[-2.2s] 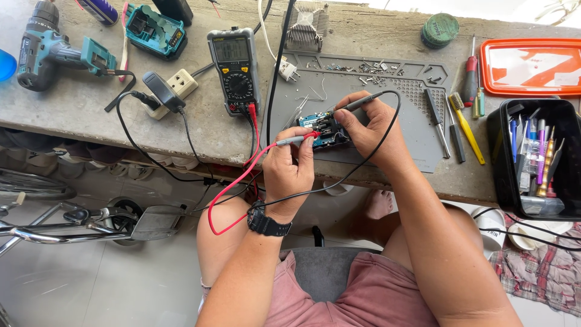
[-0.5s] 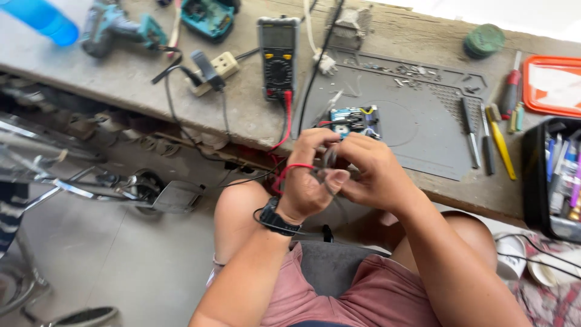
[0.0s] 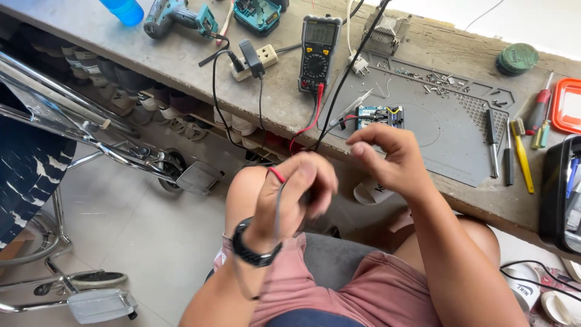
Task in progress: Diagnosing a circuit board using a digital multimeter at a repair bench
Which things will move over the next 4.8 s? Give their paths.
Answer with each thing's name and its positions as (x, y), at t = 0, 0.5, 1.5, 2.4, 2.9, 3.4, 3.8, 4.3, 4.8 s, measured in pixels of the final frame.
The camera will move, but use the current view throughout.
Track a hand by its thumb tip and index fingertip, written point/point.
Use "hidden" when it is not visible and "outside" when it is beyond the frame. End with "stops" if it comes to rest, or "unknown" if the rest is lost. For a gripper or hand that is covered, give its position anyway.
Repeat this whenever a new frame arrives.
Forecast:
red multimeter probe: hidden (84, 312) hidden hidden hidden (220, 190) hidden hidden hidden
black multimeter probe: (271, 191) (33, 324) hidden hidden hidden (222, 187) hidden hidden hidden
left hand: (308, 159)/(333, 187) outside/(34, 304) (109, 107)/(109, 117) (234, 224)/(233, 222) (244, 214)/(245, 215) (215, 164)/(211, 152) (349, 120)/(353, 112) (369, 115)/(366, 111) (366, 114)/(360, 115)
right hand: (355, 144)/(349, 145) (342, 150)/(344, 155) (280, 205)/(269, 181) (293, 180)/(287, 177) (302, 179)/(297, 177) (381, 119)/(379, 112) (393, 138)/(398, 99) (394, 132)/(399, 95) (389, 133)/(395, 100)

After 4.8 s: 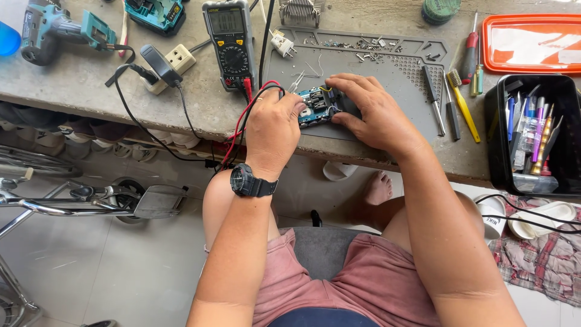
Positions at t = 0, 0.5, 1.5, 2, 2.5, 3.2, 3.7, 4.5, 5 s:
red multimeter probe: hidden hidden (209, 169) (210, 166) (218, 169) (224, 166) stops
black multimeter probe: hidden hidden (220, 169) (222, 170) (230, 172) (236, 154) (252, 158) stops
black adapter cable barrel plug: hidden hidden (246, 179) (241, 186) (245, 189) (245, 200) (246, 196) stops
left hand: (303, 103)/(298, 105) (291, 116)/(292, 114) (184, 143)/(188, 133) (178, 143)/(182, 135) (190, 143)/(196, 137) (203, 133)/(205, 116) (202, 136)/(205, 124) stops
right hand: (332, 118)/(328, 82) (333, 112)/(334, 79) (256, 186)/(253, 191) (250, 189)/(246, 197) (252, 193)/(255, 204) (248, 172)/(239, 165) (247, 169)/(245, 161) stops

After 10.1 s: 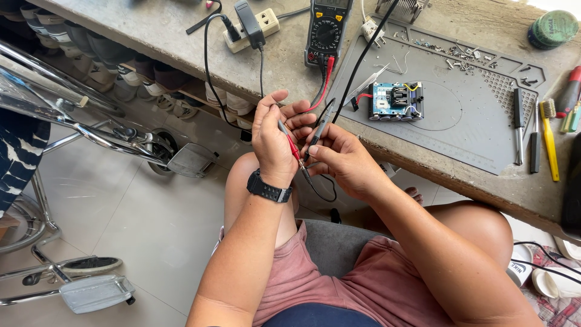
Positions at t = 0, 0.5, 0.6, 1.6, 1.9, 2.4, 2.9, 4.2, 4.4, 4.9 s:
red multimeter probe: (288, 137) (288, 138) (288, 138) (289, 138) (289, 137) (290, 137) (289, 137) (300, 154) (312, 154) (331, 120)
black multimeter probe: (318, 134) (317, 134) (317, 134) (318, 134) (317, 134) (318, 134) (320, 133) (361, 125) (406, 98) (442, 150)
left hand: (274, 107)/(282, 95) (274, 107)/(283, 95) (273, 107)/(283, 95) (274, 107)/(283, 96) (275, 107)/(284, 96) (276, 108)/(285, 96) (275, 107)/(284, 95) (293, 114)/(299, 105) (305, 113)/(317, 105) (323, 109)/(328, 74)
right hand: (309, 147)/(305, 139) (308, 146)/(305, 140) (308, 146)/(305, 140) (309, 148)/(306, 141) (310, 147)/(306, 141) (309, 147)/(306, 141) (314, 146)/(309, 138) (348, 131)/(341, 128) (393, 102)/(390, 100) (423, 155)/(416, 146)

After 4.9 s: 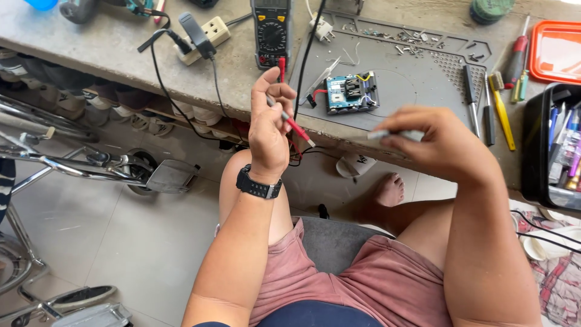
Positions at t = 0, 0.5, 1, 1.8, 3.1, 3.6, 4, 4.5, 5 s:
red multimeter probe: (289, 120) (305, 102) (308, 104) stops
black multimeter probe: (399, 135) (427, 81) (409, 94) (414, 79) (403, 74) stops
left hand: (279, 110)/(279, 75) (300, 100)/(291, 79) (301, 99)/(299, 84) (298, 98)/(303, 86) (301, 98)/(307, 89) stops
right hand: (382, 143)/(375, 135) (416, 81)/(416, 75) (390, 89)/(395, 85) (401, 74)/(408, 72) (388, 75)/(389, 70) stops

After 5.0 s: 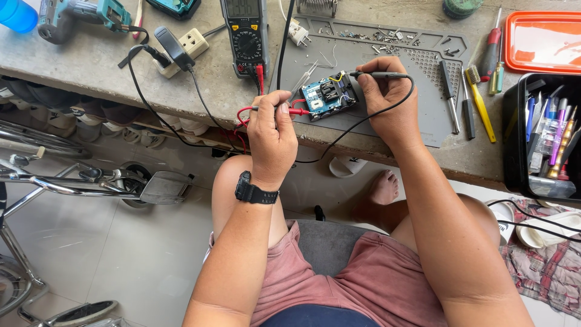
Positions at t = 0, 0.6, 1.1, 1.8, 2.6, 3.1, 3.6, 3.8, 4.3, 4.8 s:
red multimeter probe: (290, 111) (289, 112) (290, 112) (290, 112) (290, 113) (292, 115) (239, 154) (252, 162) (261, 207) hidden
black multimeter probe: (378, 74) (376, 75) (376, 75) (376, 75) (376, 76) (377, 76) (371, 107) (347, 130) (271, 175) (184, 256)
left hand: (281, 106)/(287, 97) (282, 106)/(288, 96) (282, 106)/(289, 97) (282, 107)/(290, 98) (283, 109)/(290, 99) (284, 112)/(288, 103) (214, 112)/(217, 99) (239, 120)/(248, 104) (285, 183)/(285, 177) (149, 232)/(167, 231)
right hand: (364, 78)/(364, 71) (364, 78)/(364, 72) (364, 78)/(364, 72) (364, 79)/(364, 72) (363, 78)/(363, 72) (363, 79)/(363, 73) (349, 93)/(349, 90) (321, 117)/(321, 122) (270, 170)/(255, 147) (257, 158)/(250, 156)

